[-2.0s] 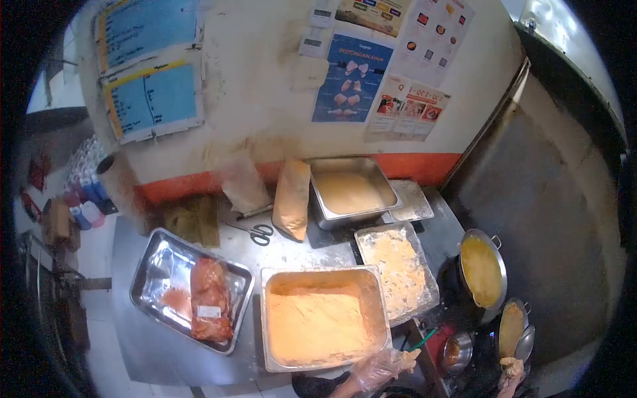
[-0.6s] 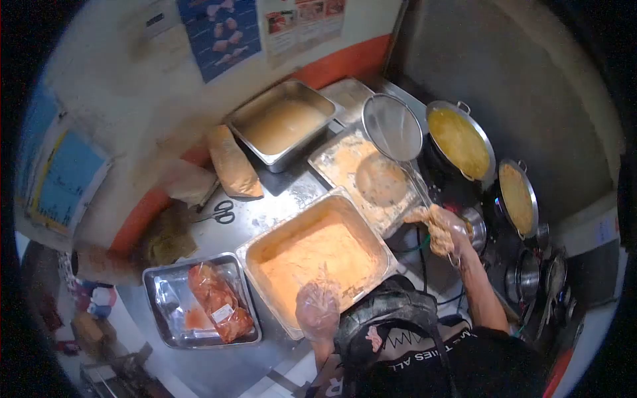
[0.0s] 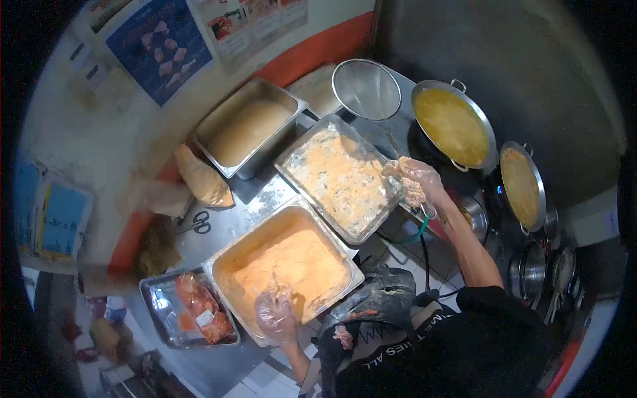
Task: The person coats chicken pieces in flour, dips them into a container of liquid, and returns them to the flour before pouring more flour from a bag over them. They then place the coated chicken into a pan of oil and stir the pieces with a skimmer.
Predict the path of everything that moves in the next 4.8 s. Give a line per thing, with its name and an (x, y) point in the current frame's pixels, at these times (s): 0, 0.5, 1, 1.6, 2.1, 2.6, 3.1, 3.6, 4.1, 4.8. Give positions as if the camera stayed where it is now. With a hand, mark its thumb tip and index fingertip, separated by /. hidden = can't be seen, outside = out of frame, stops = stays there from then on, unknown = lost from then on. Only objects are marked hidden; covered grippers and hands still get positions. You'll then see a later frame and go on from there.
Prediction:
wire mesh strainer: (366, 90) (342, 78) (494, 203) (468, 224) stops
left hand: (282, 298)/(267, 294) (272, 304)/(259, 297) (306, 286)/(285, 274) (371, 279)/(357, 282) (415, 252)/(422, 257) (479, 249)/(481, 232) (489, 283)/(491, 277) (478, 295)/(482, 282) (343, 319)/(349, 308) (149, 275)/(158, 234)
right hand: (403, 170)/(398, 165) (430, 172)/(414, 172) (491, 278)/(484, 276) (480, 265)/(475, 265) (517, 268)/(513, 271) (538, 243)/(542, 229) (510, 257)/(500, 250) (477, 235)/(492, 203) (304, 263)/(308, 222) (229, 285)/(216, 276)

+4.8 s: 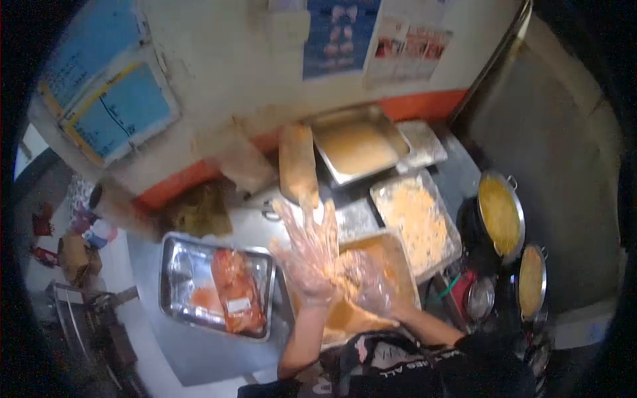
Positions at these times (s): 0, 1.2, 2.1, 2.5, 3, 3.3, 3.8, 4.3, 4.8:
left hand: (270, 246)/(291, 205) (416, 273)/(428, 243) (408, 270)/(421, 246) (408, 266)/(411, 232) (386, 284)/(368, 254) (325, 291)/(319, 281) (243, 288)/(229, 293) (229, 290)/(223, 296) (245, 301)/(240, 294)
right hand: (345, 285)/(337, 273) (442, 274)/(442, 261) (427, 283)/(426, 270) (401, 305)/(399, 290) (400, 314)/(394, 291) (403, 303)/(400, 300) (294, 286)/(287, 268) (209, 263)/(210, 256) (239, 278)/(235, 268)

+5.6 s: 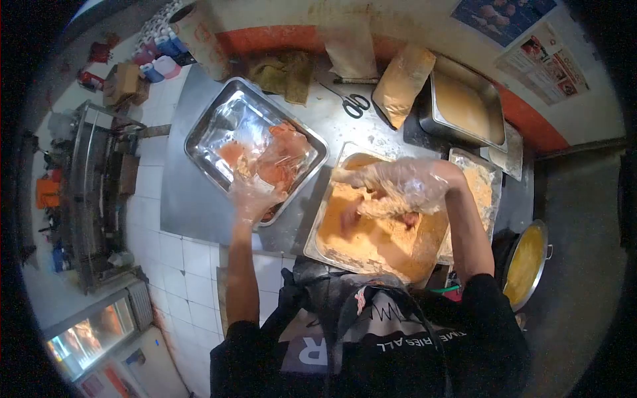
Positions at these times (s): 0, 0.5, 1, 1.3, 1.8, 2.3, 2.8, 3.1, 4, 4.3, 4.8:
clear plastic bag with white label: (276, 167) (268, 172) (257, 168) (239, 158) (231, 154) (238, 149) (234, 145) (236, 147) (234, 145) (229, 144) (333, 209)
bunch of raw chicken pieces: (278, 169) (273, 171) (267, 171) (252, 161) (243, 160) (251, 151) (357, 237) (371, 227) stops
left hand: (284, 188)/(253, 155) (262, 189)/(254, 168) (234, 166)/(234, 164) (209, 150)/(215, 138) (208, 148)/(211, 139) (231, 153)/(215, 139) (232, 164)/(207, 143) (222, 164)/(213, 147) (216, 158)/(224, 137) (191, 155)/(211, 140) (306, 199)/(306, 191)
right hand: (359, 209)/(350, 199) (278, 147)/(274, 138) (286, 161)/(281, 156) (276, 140)/(275, 136) (255, 177)/(250, 149) (244, 171)/(260, 155) (297, 214)/(306, 187) (253, 171)/(263, 147) (235, 173)/(239, 165) (254, 216)/(246, 192) (411, 228)/(414, 212)

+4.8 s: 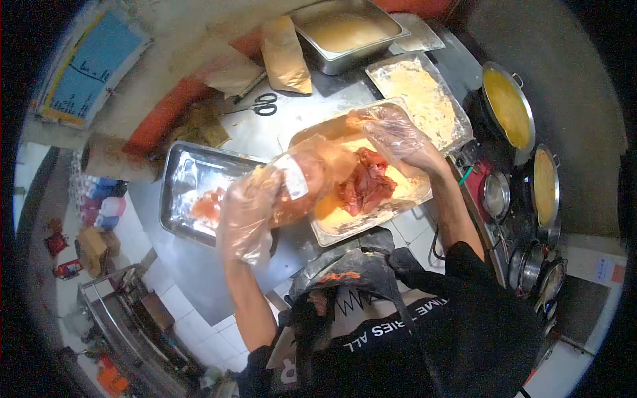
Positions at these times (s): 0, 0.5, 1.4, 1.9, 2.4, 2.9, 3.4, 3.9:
clear plastic bag with white label: (304, 179) (226, 207) (170, 285) hidden hidden hidden hidden hidden
bunch of raw chicken pieces: (364, 182) (364, 182) (364, 182) (364, 182) (364, 182) (364, 182) (352, 166) (348, 173)
left hand: (268, 181)/(265, 178) (182, 272)/(181, 249) (179, 302)/(179, 297) (137, 305)/(132, 303) (168, 237)/(157, 218) (282, 129)/(252, 119) (337, 147)/(325, 145) (325, 136)/(318, 136)
right hand: (371, 133)/(365, 123) (390, 149)/(382, 135) (317, 148)/(317, 140) (328, 201)/(320, 183) (372, 106)/(378, 88) (290, 21)/(290, 18) (368, 121)/(369, 119) (342, 131)/(336, 134)

